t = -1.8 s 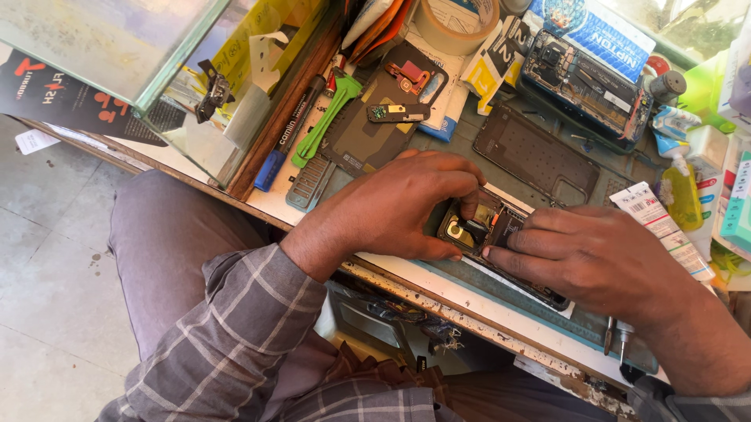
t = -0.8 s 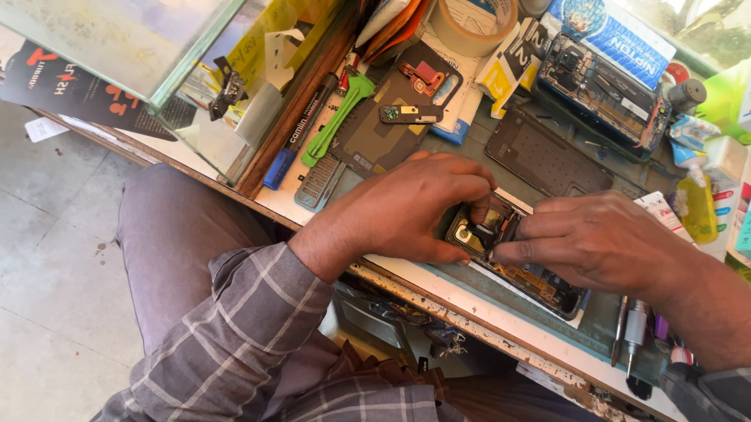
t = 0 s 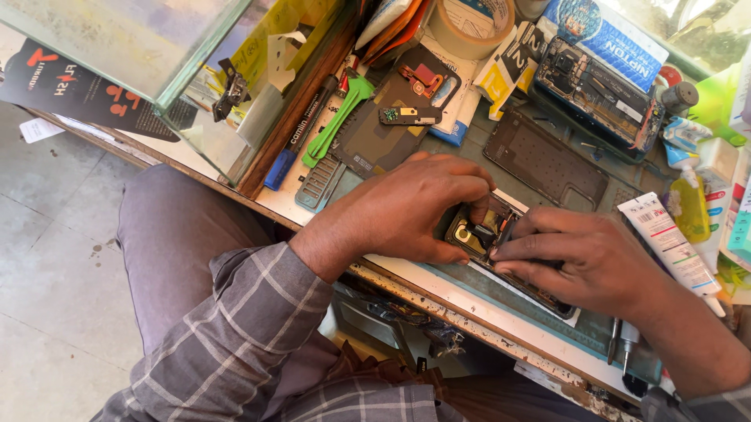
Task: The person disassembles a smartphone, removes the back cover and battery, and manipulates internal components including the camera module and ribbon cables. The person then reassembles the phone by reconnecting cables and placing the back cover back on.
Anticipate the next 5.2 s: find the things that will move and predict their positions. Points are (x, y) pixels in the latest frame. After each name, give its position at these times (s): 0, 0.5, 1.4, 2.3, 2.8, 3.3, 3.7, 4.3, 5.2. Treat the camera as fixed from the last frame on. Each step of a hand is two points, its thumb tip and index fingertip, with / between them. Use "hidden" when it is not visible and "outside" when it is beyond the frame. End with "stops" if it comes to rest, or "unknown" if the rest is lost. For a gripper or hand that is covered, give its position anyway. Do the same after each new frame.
opened smartphone body: (505, 234) (505, 233) (525, 248) (520, 238) (520, 234) (517, 237) (516, 236) (516, 234) (520, 257)
black phone back frame with camera cover: (472, 232) (471, 232) (481, 236) (480, 238) (479, 238) (477, 239) (475, 239) (475, 236) (485, 240)
left hand: (462, 262)/(473, 216) (458, 263)/(469, 219) (465, 266)/(474, 224) (460, 265)/(468, 230) (462, 266)/(468, 229) (462, 269)/(465, 225) (461, 268)/(466, 225) (459, 267)/(466, 226) (464, 273)/(474, 233)
right hand: (510, 274)/(499, 257) (508, 271)/(506, 253) (514, 291)/(524, 263) (498, 263)/(511, 256) (503, 270)/(510, 257) (501, 274)/(502, 263) (518, 283)/(497, 258) (527, 286)/(495, 258) (505, 296)/(520, 258)

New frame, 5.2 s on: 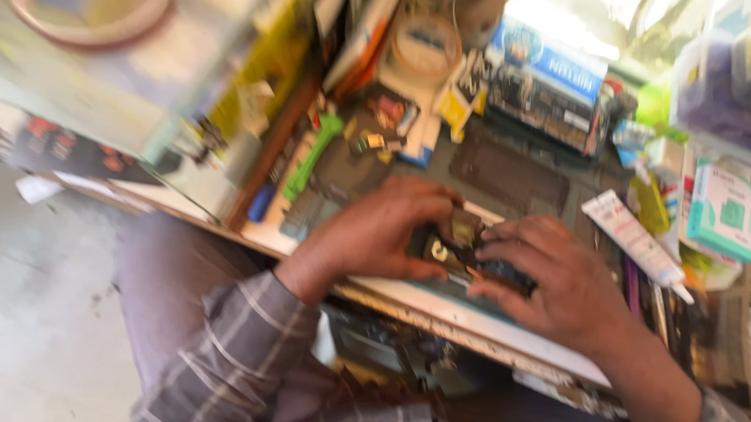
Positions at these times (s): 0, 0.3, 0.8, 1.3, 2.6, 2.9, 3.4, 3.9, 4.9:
opened smartphone body: (487, 256) (505, 262) (503, 251) (503, 254) (483, 246) (486, 240) (485, 238) (479, 243) (478, 228)
left hand: (437, 277)/(441, 238) (448, 281)/(452, 243) (436, 263)/(451, 215) (436, 268)/(447, 228) (427, 266)/(440, 227) stops
right hand: (478, 295)/(487, 257) (502, 301)/(510, 185) outside outside (478, 298)/(488, 250) (486, 294)/(484, 254) (472, 292)/(475, 254) (463, 284)/(467, 269) (480, 279)/(470, 266)

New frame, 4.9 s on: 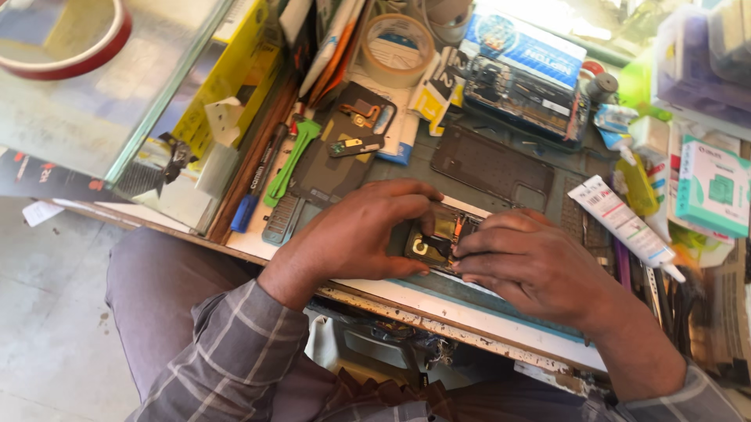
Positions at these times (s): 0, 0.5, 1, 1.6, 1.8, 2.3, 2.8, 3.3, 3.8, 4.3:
right hand: (471, 282)/(459, 270) (479, 280)/(462, 270) (472, 288)/(462, 270) (481, 280)/(462, 260) (475, 275)/(464, 252) (487, 274)/(452, 255) (465, 270)/(459, 247) (461, 273)/(453, 245) (467, 266)/(464, 239) (469, 262)/(466, 248)

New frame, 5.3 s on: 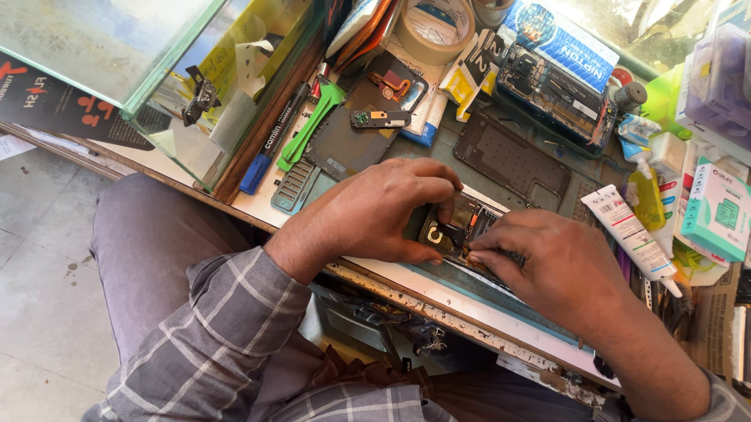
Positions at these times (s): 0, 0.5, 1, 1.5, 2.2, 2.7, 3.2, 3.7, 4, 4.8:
opened smartphone body: (483, 229) (485, 228) (484, 228) (482, 232) (497, 247) (495, 252) (484, 244) stops
left hand: (435, 258)/(437, 216) (433, 259)/(434, 219) (437, 262)/(439, 218) (439, 263)/(442, 220) (442, 261)/(442, 217) (441, 259)/(451, 211) (452, 249)/(447, 208) (450, 239)/(442, 210) (438, 314)/(446, 265) (437, 266)/(439, 205)
right hand: (477, 260)/(478, 244) (481, 256)/(485, 246) (480, 252)/(484, 240) (474, 263)/(480, 247) (472, 278)/(499, 232) (466, 285)/(476, 252) (477, 276)/(475, 248) (476, 273)/(474, 246) (475, 277)/(473, 245) (462, 285)/(484, 257)

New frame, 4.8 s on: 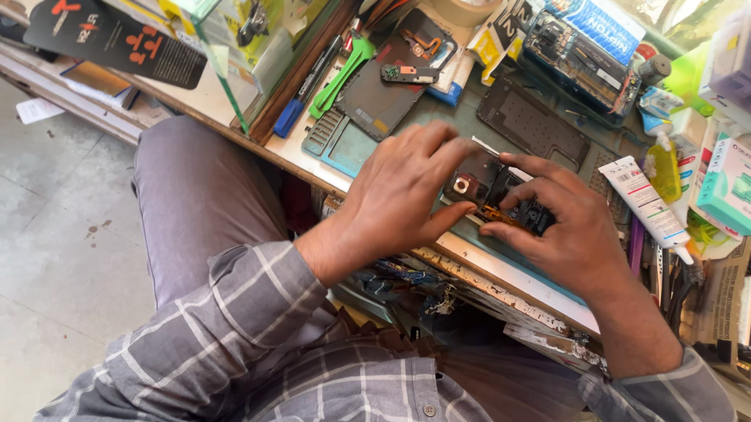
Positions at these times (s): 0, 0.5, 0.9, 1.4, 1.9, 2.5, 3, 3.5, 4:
black phone back frame with camera cover: (475, 182) (481, 190) (492, 207) (467, 222) (465, 222) (478, 191) stops
left hand: (463, 210)/(470, 148) (456, 214)/(501, 152) (451, 209)/(489, 189) (454, 231)/(482, 215) (452, 225)/(481, 209) (455, 219)/(487, 195) (459, 221)/(492, 189) (456, 217)/(489, 193) (464, 212)/(489, 193)
right hand: (485, 234)/(508, 207) (525, 238)/(549, 212) (517, 221)/(509, 211) (486, 247)/(491, 232) (489, 236)/(496, 230) (492, 226)/(495, 226) (492, 225)/(496, 220) (497, 230)/(494, 221) (485, 229)/(491, 223)

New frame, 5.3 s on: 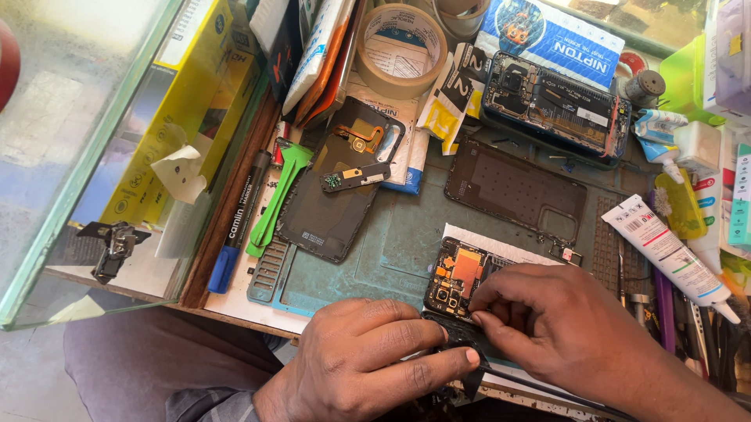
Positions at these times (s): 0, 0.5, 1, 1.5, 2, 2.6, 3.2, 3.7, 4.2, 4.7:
black phone back frame with camera cover: (460, 338) (465, 342) (464, 343) (467, 342) (468, 339) (470, 337) (475, 357) (468, 360) stops
left hand: (440, 377)/(469, 355) (447, 379)/(472, 363) (450, 383)/(474, 366) (464, 383)/(476, 364) (462, 381)/(475, 360) (461, 377)/(476, 357) (444, 369)/(472, 317) (437, 371)/(470, 321) (436, 370)/(472, 314) (440, 368)/(461, 323)
right hand: (480, 327)/(480, 313) (483, 320)/(484, 313) (479, 321)/(490, 317) (480, 312)/(488, 304) (482, 308)/(499, 305) (484, 306)/(490, 301) (479, 307)/(474, 294) (483, 304)/(480, 293) (486, 302)/(483, 295) (483, 332)/(501, 315)

